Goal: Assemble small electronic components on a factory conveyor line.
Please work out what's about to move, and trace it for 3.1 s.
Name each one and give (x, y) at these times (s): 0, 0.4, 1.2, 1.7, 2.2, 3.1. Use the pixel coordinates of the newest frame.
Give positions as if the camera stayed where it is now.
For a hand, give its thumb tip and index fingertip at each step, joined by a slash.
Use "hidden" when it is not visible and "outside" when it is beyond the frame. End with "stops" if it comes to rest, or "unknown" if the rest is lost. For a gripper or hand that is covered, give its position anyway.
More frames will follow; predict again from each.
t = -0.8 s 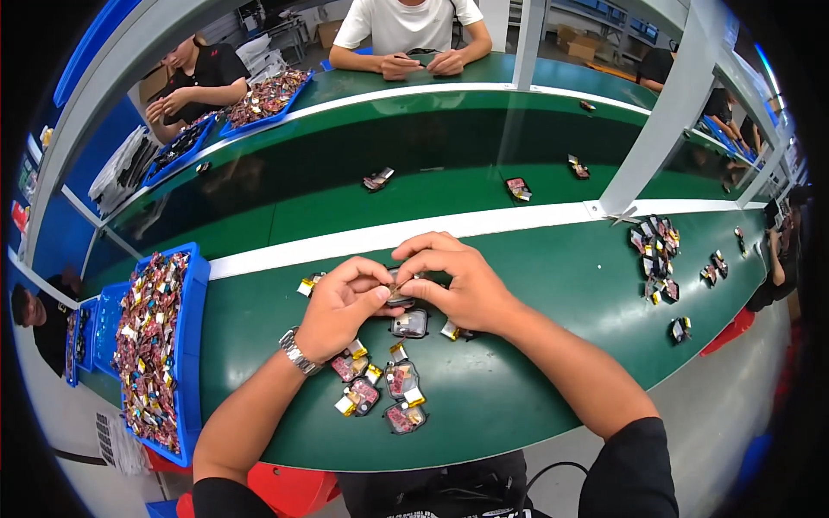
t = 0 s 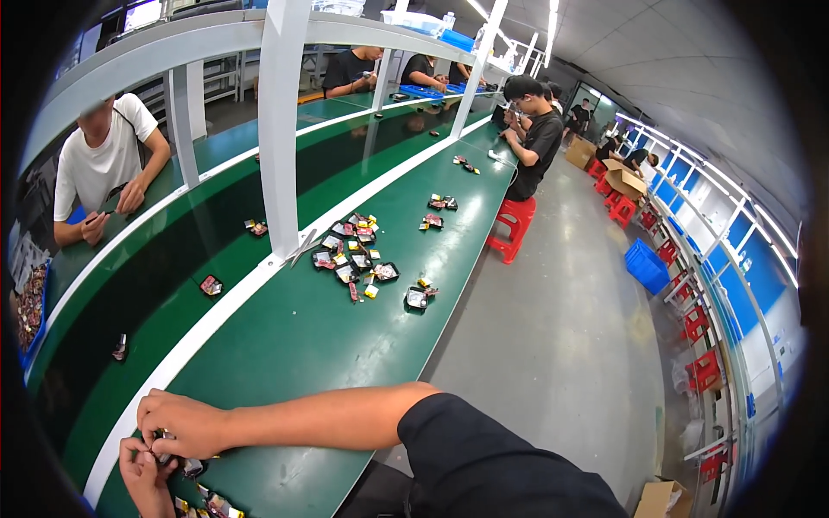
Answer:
electronic module with yellow-taped battery: (131, 474) (131, 474) (131, 474) (131, 474) (131, 474) (151, 448)
left hand: (145, 447)/(143, 448) (146, 447)/(144, 446) (163, 443)/(152, 420) (153, 448)/(148, 425) (152, 450)/(149, 431) (133, 450)/(125, 430)
right hand: (165, 452)/(164, 446) (166, 452)/(165, 447) (177, 446)/(168, 439) (169, 448)/(165, 443) (169, 451)/(161, 445) (210, 268)/(214, 245)

